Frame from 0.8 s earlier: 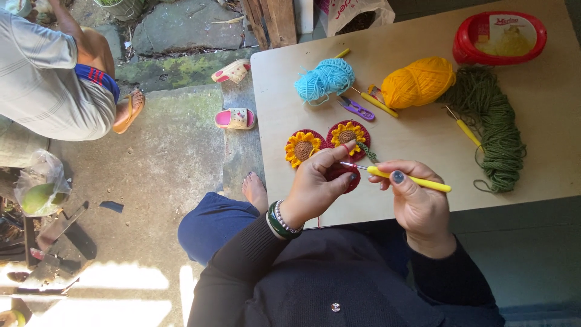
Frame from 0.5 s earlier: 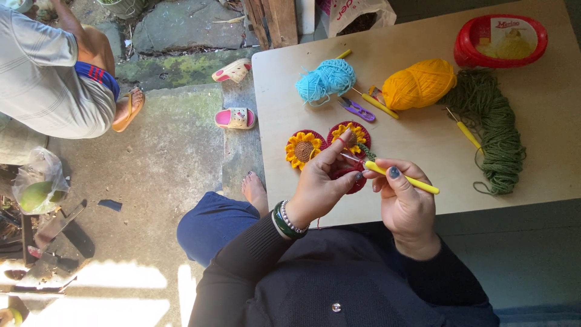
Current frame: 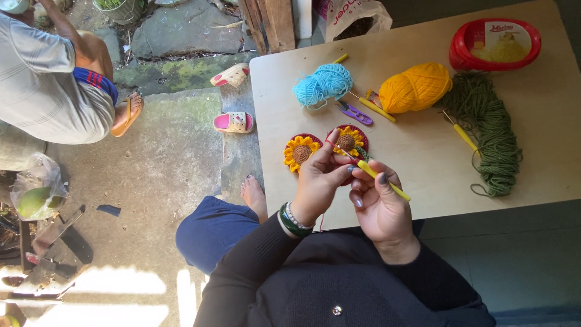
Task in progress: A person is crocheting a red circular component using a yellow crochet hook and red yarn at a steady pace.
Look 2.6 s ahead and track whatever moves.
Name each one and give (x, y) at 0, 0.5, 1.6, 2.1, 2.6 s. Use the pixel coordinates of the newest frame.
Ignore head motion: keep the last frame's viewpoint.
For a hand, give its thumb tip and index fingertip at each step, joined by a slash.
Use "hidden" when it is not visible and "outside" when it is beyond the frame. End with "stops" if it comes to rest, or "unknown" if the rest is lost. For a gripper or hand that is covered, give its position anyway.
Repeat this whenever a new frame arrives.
yellow crochet hook: (376, 175) (407, 196) (384, 183) (396, 179) (392, 182)
red crocheted circle: (351, 174) (344, 190) (346, 181) stops
left hand: (353, 169)/(337, 131) (352, 189)/(342, 142) (360, 187)/(342, 136) (346, 183)/(335, 140) (346, 180)/(326, 134)
right hand: (380, 176)/(374, 164) (393, 202)/(388, 193) (385, 182)/(372, 174) (399, 176)/(385, 169) (390, 179)/(376, 174)

